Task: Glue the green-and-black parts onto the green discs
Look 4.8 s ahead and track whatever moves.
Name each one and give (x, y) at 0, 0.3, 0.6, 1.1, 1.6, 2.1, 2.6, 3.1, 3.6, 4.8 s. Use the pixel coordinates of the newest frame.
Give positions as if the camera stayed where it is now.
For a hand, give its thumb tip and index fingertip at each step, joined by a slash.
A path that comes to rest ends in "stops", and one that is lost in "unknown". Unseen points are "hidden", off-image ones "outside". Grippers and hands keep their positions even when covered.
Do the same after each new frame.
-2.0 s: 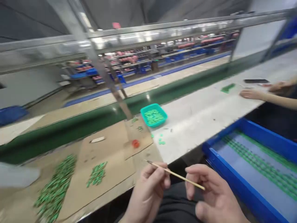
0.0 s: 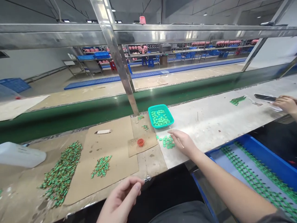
thin wooden applicator stick: (178, 139) (188, 138) (189, 137) (184, 139) (182, 141) (174, 136) (181, 140) (177, 139) (176, 142) (174, 146)
right hand: (170, 134)/(167, 133) (183, 132)/(178, 133) (184, 133)/(180, 135) (177, 137)/(175, 138) (177, 139)/(175, 141) (170, 135)/(169, 136) (176, 138)/(173, 137) (172, 140)/(172, 141) (172, 140)/(171, 142) (169, 146)/(169, 148)

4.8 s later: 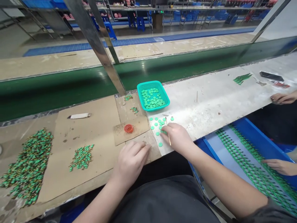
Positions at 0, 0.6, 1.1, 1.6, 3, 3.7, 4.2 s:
thin wooden applicator stick: (168, 132) (169, 133) (169, 120) (171, 128) (186, 141) (178, 125) (186, 135)
left hand: (146, 151)/(150, 150) (156, 127)/(157, 128) (157, 125)/(155, 128) (158, 122)/(159, 124) (166, 130)/(165, 132) (150, 136)/(150, 140) (149, 148)/(149, 148)
right hand: (162, 133)/(162, 134) (164, 128)/(162, 130) (162, 120)/(164, 120) (165, 127)/(165, 128) (178, 134)/(176, 135) (173, 123)/(172, 125) (177, 133)/(175, 134)

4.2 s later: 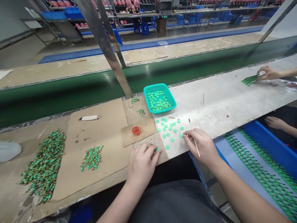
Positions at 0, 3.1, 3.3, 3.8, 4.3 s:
thin wooden applicator stick: (194, 138) (154, 156) stops
green disc: (157, 149) (144, 151) stops
left hand: (157, 150)/(156, 150) (141, 166)/(144, 156) stops
right hand: (185, 135)/(182, 136) (148, 152)/(142, 152) (148, 154)/(142, 156) stops

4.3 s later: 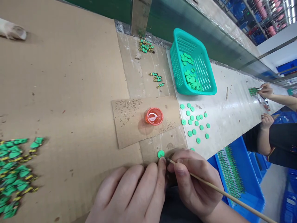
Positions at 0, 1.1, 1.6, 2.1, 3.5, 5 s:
thin wooden applicator stick: (218, 190) (209, 113) (209, 122) (242, 180) (226, 188) (220, 213)
right hand: (176, 165)/(174, 171) (164, 108)/(168, 124) (174, 117)/(175, 129) (185, 153)/(187, 160) (183, 165)/(181, 172) (207, 204)/(197, 194)

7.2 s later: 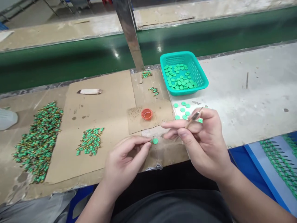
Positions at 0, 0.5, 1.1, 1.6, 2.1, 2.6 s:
thin wooden applicator stick: (189, 123) (185, 122) (185, 125) (164, 117) (158, 116) (156, 119)
right hand: (179, 129)/(187, 124) (175, 128)/(174, 128) (176, 132)/(177, 138) (159, 129)/(170, 133) (159, 130)/(163, 136) (157, 132)/(163, 136)

